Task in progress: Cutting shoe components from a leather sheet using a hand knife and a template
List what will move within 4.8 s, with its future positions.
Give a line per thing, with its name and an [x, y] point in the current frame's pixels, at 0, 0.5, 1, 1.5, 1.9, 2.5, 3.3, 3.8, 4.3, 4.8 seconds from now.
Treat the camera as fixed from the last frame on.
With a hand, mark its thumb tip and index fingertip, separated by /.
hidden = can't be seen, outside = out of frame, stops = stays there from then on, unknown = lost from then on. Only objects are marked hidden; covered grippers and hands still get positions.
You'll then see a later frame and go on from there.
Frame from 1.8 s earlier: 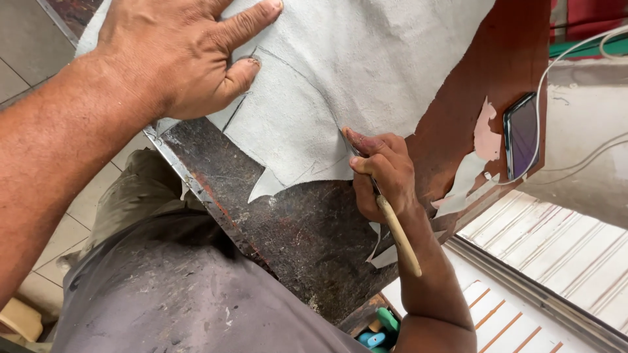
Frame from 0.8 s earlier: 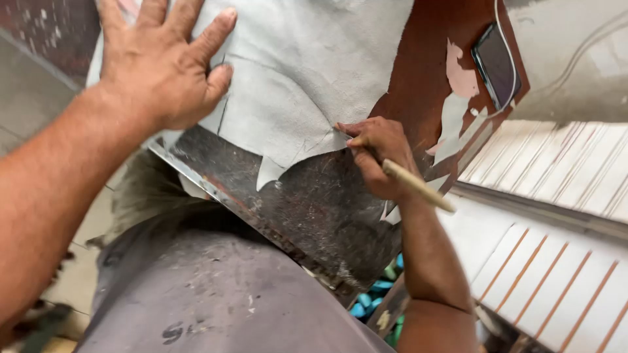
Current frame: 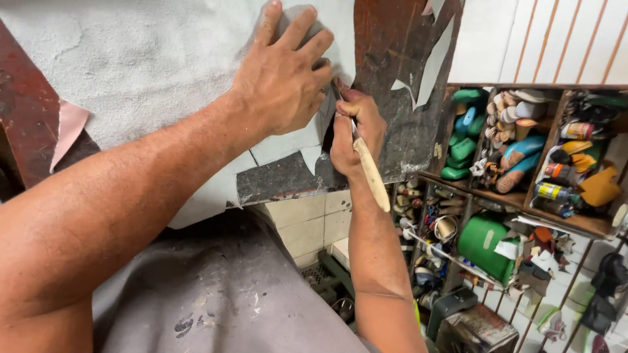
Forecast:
wooden-handled knife: [362, 152] [351, 175] [355, 228] [365, 177] [362, 180] [354, 180] [354, 227] [398, 166] [397, 145] [385, 168]
left hand: [327, 94]/[322, 70] [324, 100]/[323, 65] [325, 107]/[328, 66] [319, 115]/[329, 65] [316, 115]/[329, 67] [325, 112]/[339, 77] [323, 135]/[343, 74] [318, 134]/[336, 79] [331, 122]/[334, 68] [331, 120]/[331, 64]
right hand: [344, 111]/[339, 111] [343, 135]/[337, 135] [336, 186]/[332, 186] [335, 141]/[331, 142] [335, 143]/[331, 143] [336, 139]/[331, 142] [339, 187]/[333, 190] [355, 140]/[353, 145] [355, 128]/[349, 132] [356, 140]/[353, 145]

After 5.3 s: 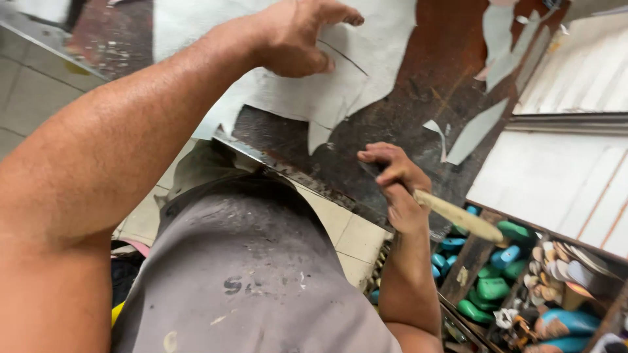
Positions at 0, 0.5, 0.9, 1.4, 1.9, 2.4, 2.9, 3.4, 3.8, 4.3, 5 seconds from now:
wooden-handled knife: [430, 201] [332, 199] [315, 203] [374, 143] [393, 113] [389, 144] [445, 151] [401, 40] [362, 96] [323, 111] [323, 105]
large pale leather sheet: [275, 74] [296, 46] [279, 40] [274, 30] [314, 79] [314, 79] [314, 79] [314, 79] outside outside outside
curved leather shoe piece: hidden hidden hidden hidden hidden hidden hidden hidden hidden [295, 49] [276, 57]
left hand: [326, 67]/[359, 20] [272, 68]/[286, 18] [254, 60]/[258, 25] [251, 53]/[251, 57] [327, 127]/[311, 81] [325, 124]/[308, 80] [323, 133]/[306, 80] [300, 134]/[295, 157] [212, 64]/[229, 50] [261, 95]/[275, 9] [255, 93]/[271, 7]
right hand: [382, 181]/[377, 183] [324, 154]/[316, 146] [305, 157]/[304, 151] [328, 123]/[316, 123] [348, 121]/[341, 123] [350, 128]/[351, 134] [400, 153]/[392, 159] [352, 40]/[341, 40] [313, 81]/[316, 78] [303, 77]/[308, 92] [284, 78]/[305, 78]

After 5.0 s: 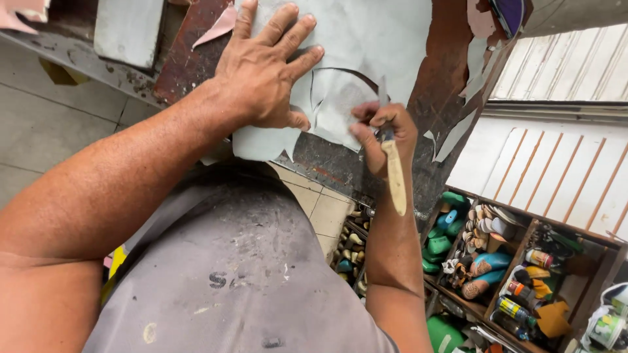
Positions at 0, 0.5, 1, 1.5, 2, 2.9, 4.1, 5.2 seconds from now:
wooden-handled knife: [390, 147] [400, 151] [379, 149] [378, 151] [318, 160] [330, 182] [367, 110] [334, 100]
curved leather shoe piece: [341, 103] [356, 95] [356, 95] [356, 95] [356, 95] [356, 95] [347, 130] [335, 141]
left hand: [312, 127]/[321, 50] [309, 105]/[327, 82] [312, 124]/[328, 86] [317, 119]/[330, 90] [309, 118]/[336, 82] [311, 125]/[340, 86] [310, 125]/[315, 59] [306, 131]/[317, 71]
right hand: [354, 123]/[373, 124] [361, 127]/[353, 120] [341, 120]/[341, 121] [342, 116]/[340, 119] [320, 114]/[317, 114] [321, 139]/[314, 137] [360, 135]/[368, 141] [335, 108]/[345, 110]

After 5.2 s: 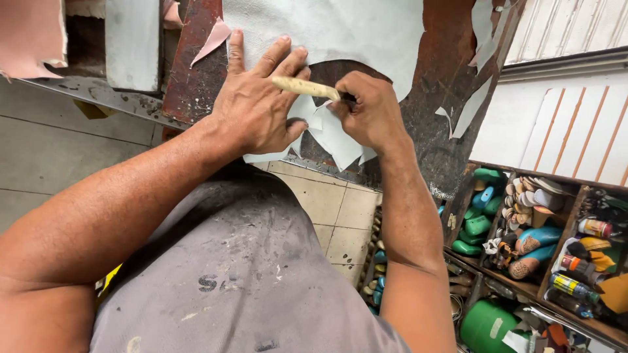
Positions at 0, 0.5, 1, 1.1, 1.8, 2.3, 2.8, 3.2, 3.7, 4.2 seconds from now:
wooden-handled knife: [329, 92] [452, 68] [478, 93] [458, 89] [393, 122] [319, 134] [280, 174] [370, 186] [493, 108] [487, 37]
curved leather shoe piece: [334, 132] [405, 116] [408, 68] [407, 75] [205, 170] outside hidden hidden hidden hidden
long pale leather scrap: [471, 108] [471, 108] [471, 108] [471, 108] [471, 108] [471, 108] [471, 108] [471, 108] [479, 114] [479, 50]
irregular pale leather scrap: [483, 31] [483, 31] [483, 31] [483, 31] [483, 31] [483, 31] [483, 31] [483, 31] [483, 31] [492, 18]
left hand: [306, 127]/[308, 67] [361, 146]/[363, 52] [398, 74]/[401, 53] [404, 80]/[400, 59] [205, 168]/[206, 158] outside outside [220, 197]/[237, 175] [304, 177]/[309, 161] [314, 164]/[319, 146]
right hand: [331, 100]/[340, 100] [416, 107]/[437, 99] [431, 111]/[448, 106] [411, 112]/[431, 104] [354, 145]/[366, 138] [284, 144]/[294, 143] [270, 174]/[281, 175] [364, 178]/[372, 195] [482, 110]/[490, 118] [483, 54]/[484, 54]

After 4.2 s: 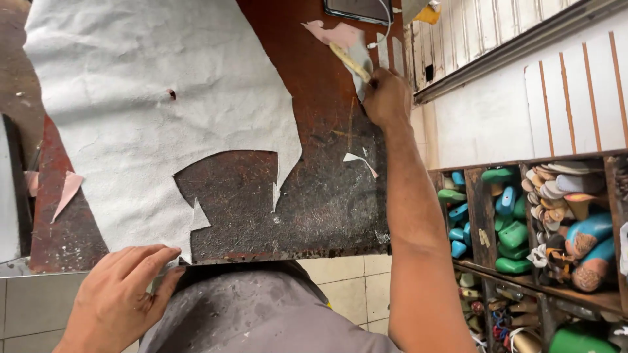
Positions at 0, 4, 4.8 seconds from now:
large pale leather sheet: [162, 98] [152, 125] [187, 78]
left hand: [178, 269]/[174, 251] [300, 213]/[290, 191] [302, 141]/[297, 132]
right hand: [367, 88]/[368, 87] outside unknown

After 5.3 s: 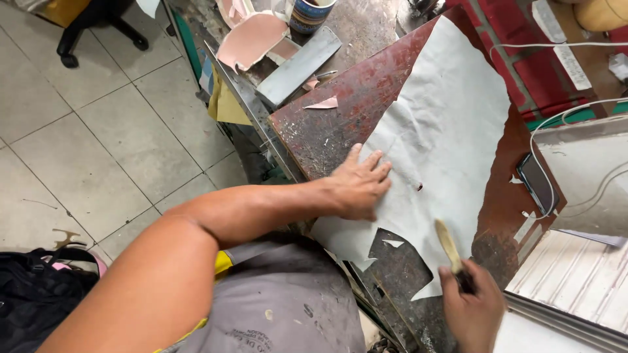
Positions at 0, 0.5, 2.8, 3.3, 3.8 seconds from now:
wooden-handled knife: [455, 263] [343, 129] [329, 115] stops
large pale leather sheet: [437, 162] [430, 131] stops
white paper template: hidden hidden outside [280, 198] [325, 255]
left hand: [376, 223]/[395, 192] [271, 190]/[272, 178] outside [306, 206]/[345, 194] [326, 256]/[349, 260]
right hand: [444, 269]/[456, 259] [360, 139]/[353, 127] [311, 195]/[319, 190] [308, 234]/[336, 222] [345, 303]/[364, 299]

